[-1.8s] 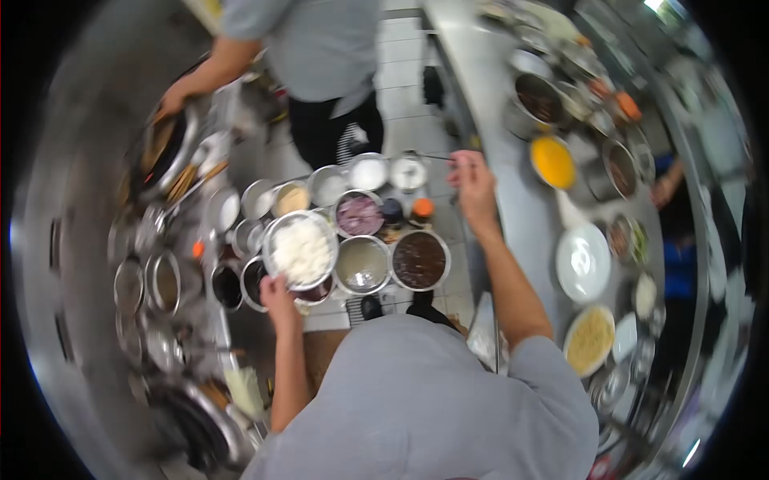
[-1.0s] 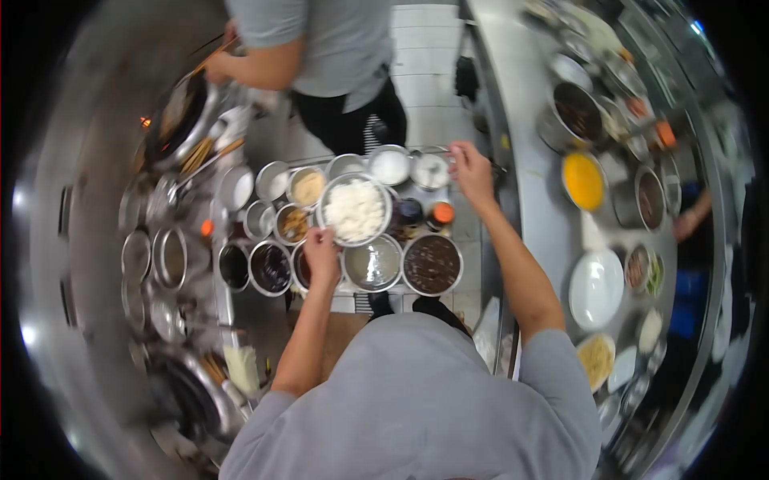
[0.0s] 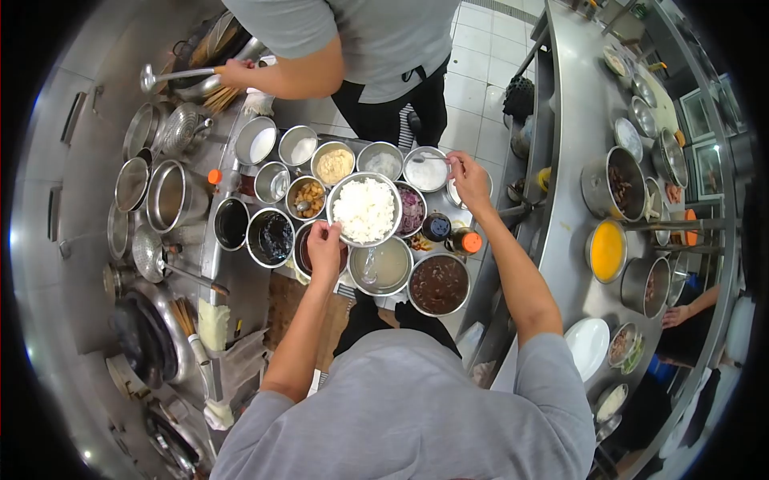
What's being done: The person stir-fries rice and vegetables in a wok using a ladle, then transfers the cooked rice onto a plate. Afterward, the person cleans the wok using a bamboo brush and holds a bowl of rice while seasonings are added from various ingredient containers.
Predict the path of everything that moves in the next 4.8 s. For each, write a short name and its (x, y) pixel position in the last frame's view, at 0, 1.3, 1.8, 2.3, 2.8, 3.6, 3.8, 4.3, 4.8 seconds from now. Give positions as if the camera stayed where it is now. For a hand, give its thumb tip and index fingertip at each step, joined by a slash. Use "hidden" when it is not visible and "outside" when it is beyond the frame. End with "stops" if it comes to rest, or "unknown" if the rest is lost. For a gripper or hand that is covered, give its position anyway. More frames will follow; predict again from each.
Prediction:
steel bowl of white rice: (364, 210) (360, 205) (366, 186) (350, 194) (347, 203) (353, 197) (364, 189) (336, 207) (339, 221)
left hand: (337, 219)/(333, 227) (334, 214)/(332, 222) (342, 196)/(340, 203) (324, 205)/(323, 212) (320, 215)/(320, 222) (328, 207)/(325, 215) (341, 199)/(338, 204) (310, 222)/(308, 230) (312, 233)/(308, 241)
right hand: (451, 157)/(447, 155) (452, 152)/(446, 153) (477, 144)/(467, 145) (451, 150)/(445, 152) (442, 154)/(439, 154) (473, 157)/(466, 158) (478, 144)/(469, 145) (459, 152)/(454, 152) (450, 151)/(446, 151)

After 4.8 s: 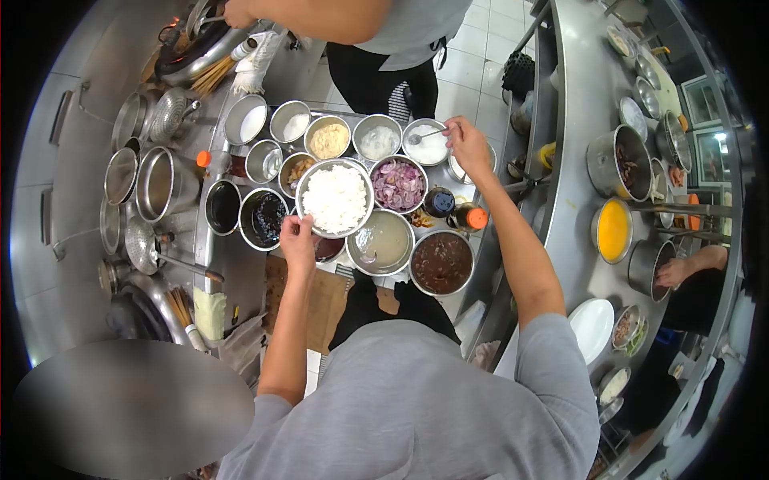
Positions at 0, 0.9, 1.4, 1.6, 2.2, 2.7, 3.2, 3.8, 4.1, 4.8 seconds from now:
steel bowl of white rice: (335, 198) (344, 179) (349, 162) (295, 192) (280, 211) (282, 208) (283, 208) (274, 215) (273, 221) (270, 220)
long metal spoon: (430, 134) (434, 139) (407, 107) (388, 139) (384, 137) (384, 141) (384, 145) (379, 151) (381, 144) (383, 142)
left hand: (306, 212)/(303, 221) (315, 191)/(315, 198) (326, 176)/(323, 184) (273, 210)/(272, 218) (257, 229)/(255, 238) (258, 225)/(255, 234) (258, 226)/(256, 235) (251, 234)/(248, 243) stops
right hand: (452, 122)/(448, 122) (463, 125)/(456, 127) (445, 120)/(435, 112) (408, 140)/(403, 136) (399, 137)/(397, 136) (400, 142)/(397, 138) (398, 148)/(397, 145) (390, 153)/(389, 150) (400, 146)/(397, 140) (400, 143)/(397, 138)

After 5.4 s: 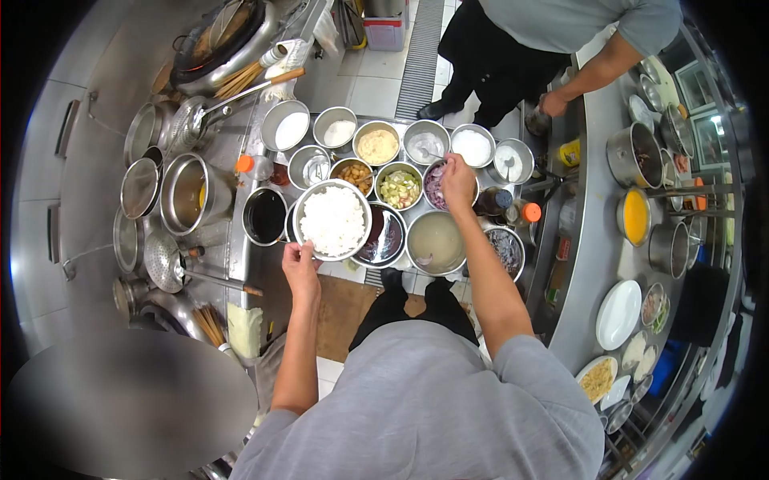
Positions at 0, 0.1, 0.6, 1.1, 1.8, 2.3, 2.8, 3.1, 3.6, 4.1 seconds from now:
steel bowl of white rice: (332, 220) (331, 220) (336, 216) (351, 192) (321, 217) (317, 221) (317, 221) (319, 220) (329, 196) (393, 186)
long metal spoon: (435, 156) (432, 157) (426, 158) (432, 157) (383, 149) (390, 141) (388, 150) (384, 155) (385, 148) hidden
left hand: (307, 239)/(305, 247) (307, 239)/(304, 247) (312, 234)/(309, 242) (329, 208)/(325, 217) (302, 236)/(299, 243) (297, 242)/(295, 250) (297, 240)/(294, 247) (299, 239)/(296, 246) (309, 214)/(308, 223) (362, 194)/(361, 195)
right hand: (449, 156)/(445, 154) (444, 157)/(439, 157) (452, 176)/(447, 170) (461, 178)/(455, 171) (408, 150)/(401, 146) (415, 141)/(409, 138) (411, 148)/(404, 147) (408, 156)/(403, 153) (422, 156)/(414, 152) (456, 204)/(469, 189)

